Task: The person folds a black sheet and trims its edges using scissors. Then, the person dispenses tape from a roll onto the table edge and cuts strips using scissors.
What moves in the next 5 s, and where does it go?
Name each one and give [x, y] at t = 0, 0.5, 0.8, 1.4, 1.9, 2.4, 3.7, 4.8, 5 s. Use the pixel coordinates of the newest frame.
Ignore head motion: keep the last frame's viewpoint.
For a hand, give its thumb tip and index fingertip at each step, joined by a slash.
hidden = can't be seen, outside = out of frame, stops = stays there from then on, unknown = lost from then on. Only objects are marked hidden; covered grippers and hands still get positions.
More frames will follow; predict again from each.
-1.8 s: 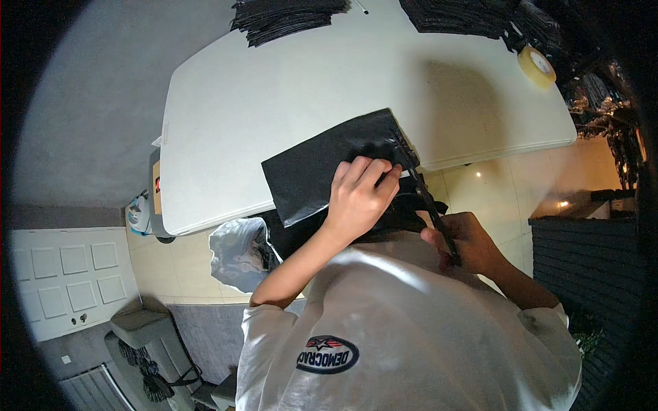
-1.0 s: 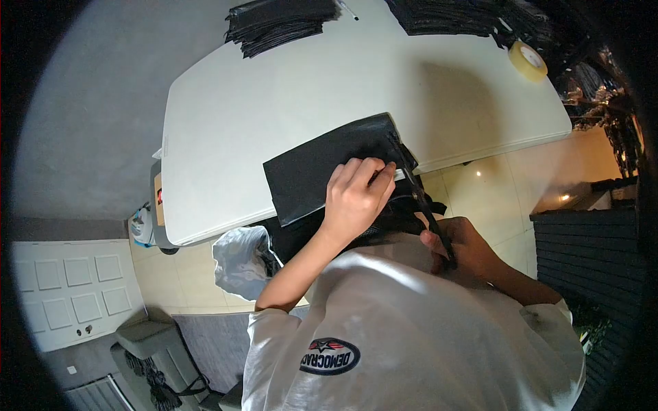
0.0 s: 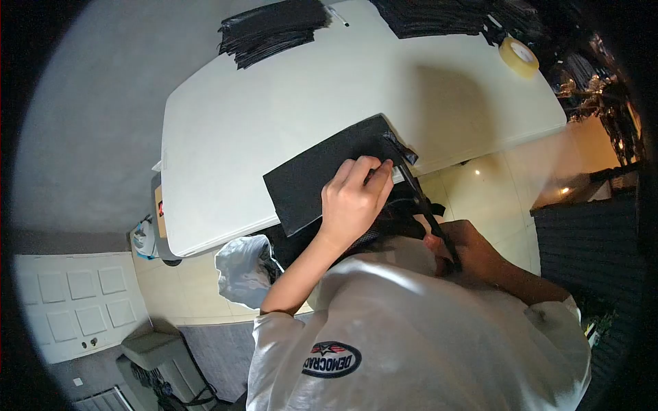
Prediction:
black plastic sheet: [323, 171] [327, 176] [329, 178] [329, 178] [329, 178] [327, 176] [335, 147] [338, 169] [338, 169]
black scissors: [419, 195] [416, 192] [415, 189] [414, 189] [412, 186] [408, 175] [418, 74] stops
narrow black plastic strip: hidden [407, 155] [407, 155] [407, 155] [407, 155] [407, 155] [407, 155] [495, 15] [498, 19]
left hand: [386, 174]/[387, 168] [393, 182]/[395, 174] [394, 189]/[397, 178] [395, 189]/[398, 179] [395, 190]/[398, 179] [393, 186]/[394, 176] [319, 161]/[305, 132] [358, 168]/[341, 118] [362, 167]/[337, 119]
right hand: [422, 239]/[443, 262] [414, 223]/[430, 249] [411, 218]/[433, 244] [406, 220]/[425, 240] [404, 217]/[423, 240] [399, 205]/[420, 226] [431, 98]/[441, 86] [504, 18]/[502, 14] [504, 21]/[509, 22]

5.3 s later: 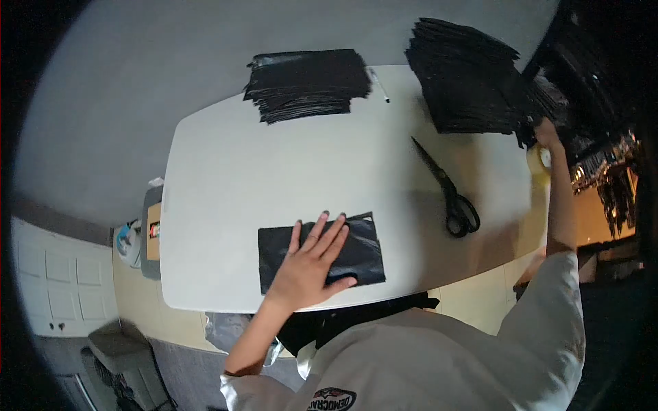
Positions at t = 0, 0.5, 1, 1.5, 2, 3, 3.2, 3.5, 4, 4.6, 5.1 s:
black plastic sheet: [337, 255] [337, 255] [337, 255] [337, 255] [337, 255] [313, 212] [309, 214] [314, 203] [338, 164] [305, 201] [305, 201]
roll of clear yellowish tape: [540, 159] [540, 159] [540, 159] [540, 159] [540, 159] [540, 159] [540, 159] [541, 156] [554, 173] [373, 174] [244, 247]
camouflage-patterned packet: hidden hidden hidden hidden hidden [286, 203] [290, 201] [290, 187] [312, 147] [292, 156] [292, 156]
left hand: [354, 282]/[344, 228] [306, 286]/[294, 246] [244, 309]/[244, 310] [277, 324]/[275, 323] [252, 315]/[247, 314] [272, 216]/[252, 181] [310, 258]/[296, 210] [308, 235]/[296, 197] [325, 186]/[319, 155] [332, 291]/[326, 272] [236, 315]/[214, 264]
right hand: [535, 125]/[536, 122] [451, 171]/[440, 157] [283, 262]/[277, 240] [265, 276]/[254, 240] [274, 266]/[253, 239] [383, 295]/[377, 277] [502, 206]/[500, 203] [542, 177]/[549, 159] [545, 191]/[553, 184] [415, 231]/[395, 221] [288, 253]/[266, 264]

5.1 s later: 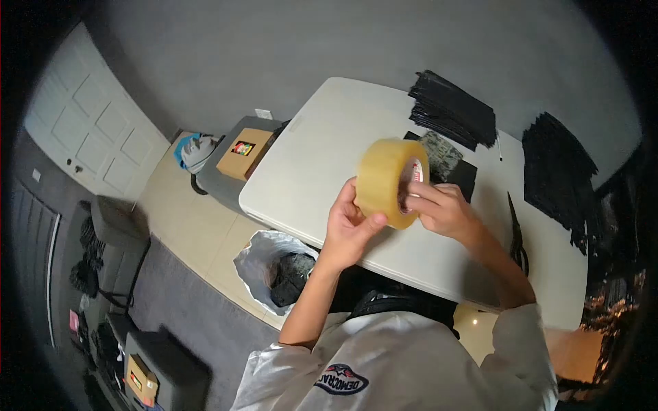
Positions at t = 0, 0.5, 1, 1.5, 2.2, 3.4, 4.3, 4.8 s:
roll of clear yellowish tape: [393, 183] [371, 212] [389, 214] [382, 201] [361, 219] [370, 223] [372, 224] [300, 257]
left hand: [384, 217]/[375, 176] [381, 250]/[362, 235] [393, 252]/[378, 224] [356, 233]/[331, 193] [370, 237]/[341, 200] [395, 250]/[377, 204] [396, 250]/[385, 210] [323, 268]/[303, 234]
right hand: [422, 207]/[406, 203] [416, 199]/[411, 180] [425, 230]/[415, 194] [390, 226]/[399, 200] [386, 245]/[385, 226] [418, 236]/[419, 231] [404, 222]/[412, 217] [332, 241]/[334, 238]

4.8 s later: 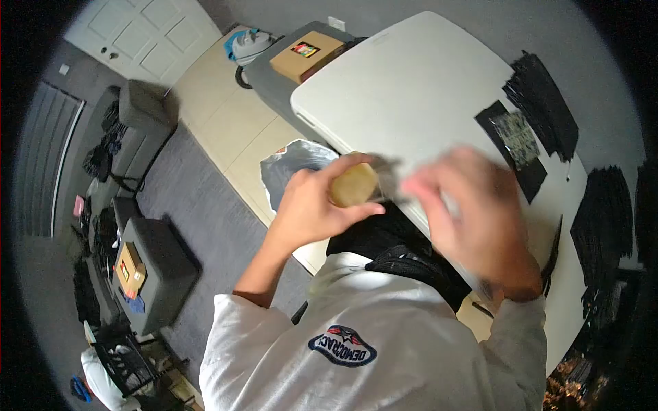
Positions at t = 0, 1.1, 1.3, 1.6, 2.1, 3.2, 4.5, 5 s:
black scissors: hidden hidden hidden hidden hidden [545, 263] [335, 147] [344, 155]
roll of clear yellowish tape: [353, 185] [274, 159] [273, 158] [273, 159] [272, 161] [277, 160] [271, 159] [267, 162]
left hand: [378, 209]/[366, 159] [278, 124]/[288, 135] [277, 125]/[287, 136] [278, 127]/[287, 136] [281, 130]/[286, 135] [280, 127]/[287, 136] [279, 127]/[285, 137] [275, 135]/[279, 146]
right hand: [417, 185]/[423, 183] [311, 99]/[325, 97] [311, 97]/[325, 96] [299, 101]/[304, 81] [306, 144]/[310, 97] [536, 293]/[538, 289] [329, 164]/[358, 183] [351, 185]/[373, 189]

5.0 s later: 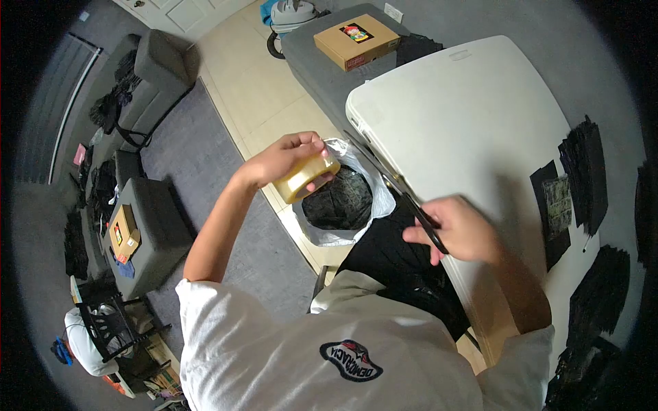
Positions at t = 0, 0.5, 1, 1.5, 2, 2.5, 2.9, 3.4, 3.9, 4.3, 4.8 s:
black scissors: [402, 192] [488, 132] [494, 127] [494, 127] [494, 127] [494, 127] [494, 127] [494, 127] [494, 127] [491, 123] [491, 172]
roll of clear yellowish tape: [306, 175] [330, 190] [368, 207] [355, 215] [329, 197] stops
left hand: [323, 143]/[324, 157] [351, 212]/[341, 183] [385, 237]/[377, 205] [378, 235]/[375, 185] [341, 164]/[349, 175] [340, 160]/[347, 173] [339, 160]/[346, 172] [341, 163]/[350, 175] stops
right hand: [405, 234]/[425, 241] [493, 173]/[506, 166] [400, 191]/[412, 189] [402, 195]/[415, 199] [393, 133]/[407, 138] [391, 126]/[405, 133] [392, 127]/[407, 133] [398, 154]/[403, 116] [470, 185]/[466, 173] [504, 159]/[507, 145] [486, 237]/[480, 224]

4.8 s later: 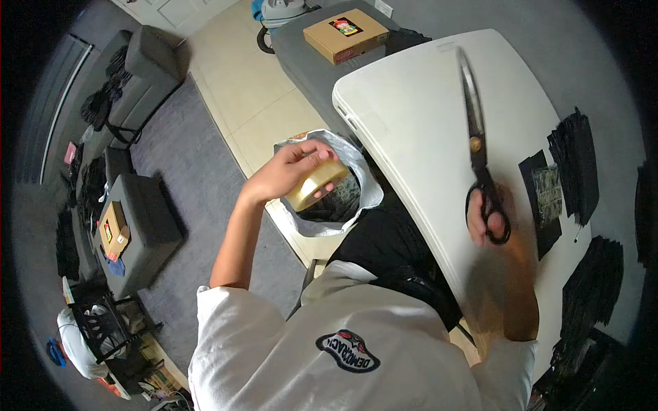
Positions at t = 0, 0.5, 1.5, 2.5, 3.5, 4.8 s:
black scissors: [478, 156] [416, 222] [400, 189] [485, 140] [493, 147] [493, 147]
roll of clear yellowish tape: [316, 182] [318, 183] [318, 184] [345, 201] [371, 236] [363, 215]
left hand: [328, 152]/[337, 164] [329, 152]/[338, 163] [327, 152]/[336, 164] [361, 221]/[363, 191] [367, 274]/[381, 242] [381, 243]/[375, 201]
right hand: [475, 221]/[469, 209] [423, 266]/[434, 269] [398, 227]/[420, 240] [498, 179]/[507, 168] [401, 215]/[387, 208] [403, 187]/[400, 151]

